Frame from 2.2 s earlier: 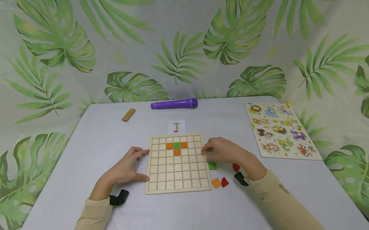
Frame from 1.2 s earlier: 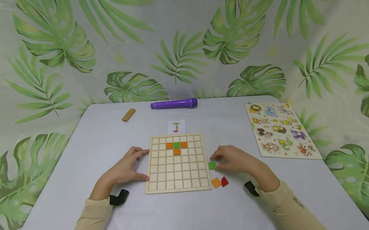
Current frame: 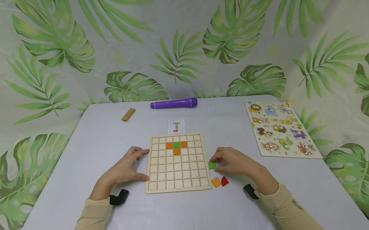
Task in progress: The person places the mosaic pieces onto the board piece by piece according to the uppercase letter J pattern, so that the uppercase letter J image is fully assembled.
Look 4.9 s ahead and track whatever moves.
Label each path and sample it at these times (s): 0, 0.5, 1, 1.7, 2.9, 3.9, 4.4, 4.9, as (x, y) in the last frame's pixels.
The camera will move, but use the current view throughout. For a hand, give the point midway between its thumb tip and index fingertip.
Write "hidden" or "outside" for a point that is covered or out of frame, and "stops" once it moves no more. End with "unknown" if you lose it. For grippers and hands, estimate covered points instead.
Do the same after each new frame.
green square mosaic tile: (213, 165) (213, 165) (214, 164) (214, 163) (214, 163) (197, 157) (183, 157) (178, 158)
right hand: (215, 166) (216, 166) (216, 165) (218, 164) (218, 164) (200, 158) (186, 157) (181, 158)

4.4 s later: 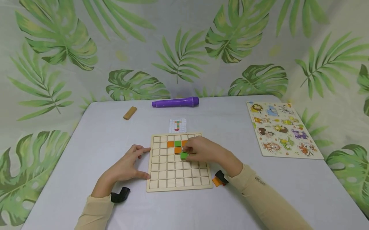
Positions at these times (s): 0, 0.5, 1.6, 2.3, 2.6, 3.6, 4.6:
orange square mosaic tile: (217, 182) (217, 182) (217, 182) (217, 182) (217, 182) (221, 177) (202, 163)
right hand: (188, 156) (183, 157) (191, 155) (213, 172) (216, 180) (222, 178) (204, 165)

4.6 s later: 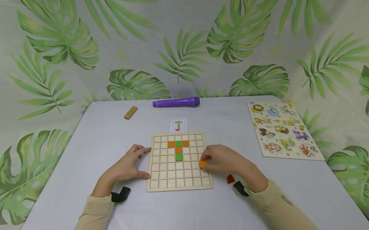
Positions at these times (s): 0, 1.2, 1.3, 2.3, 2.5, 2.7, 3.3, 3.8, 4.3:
orange square mosaic tile: (203, 164) (181, 164) stops
right hand: (205, 165) (183, 165) (183, 165) (182, 166) (181, 166) (181, 166) (181, 166) (188, 164) (218, 171)

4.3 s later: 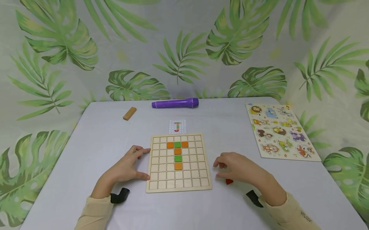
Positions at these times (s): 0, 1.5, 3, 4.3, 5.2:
red quarter-circle mosaic tile: (229, 181) (229, 178) (226, 176) (195, 172) (181, 173)
right hand: (217, 172) (229, 180) (227, 177) (197, 173) (183, 174)

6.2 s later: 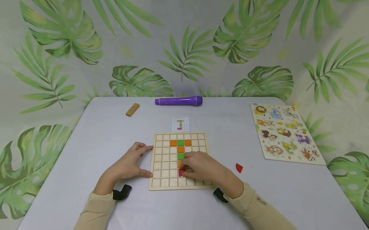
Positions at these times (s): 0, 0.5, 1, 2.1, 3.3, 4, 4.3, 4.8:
red quarter-circle mosaic tile: (239, 167) (239, 167) hidden (239, 167) (230, 163) (213, 159) (202, 158) (187, 162)
right hand: (185, 172) (187, 171) (220, 164) (240, 170) (233, 164) (216, 161) (204, 161) (190, 163)

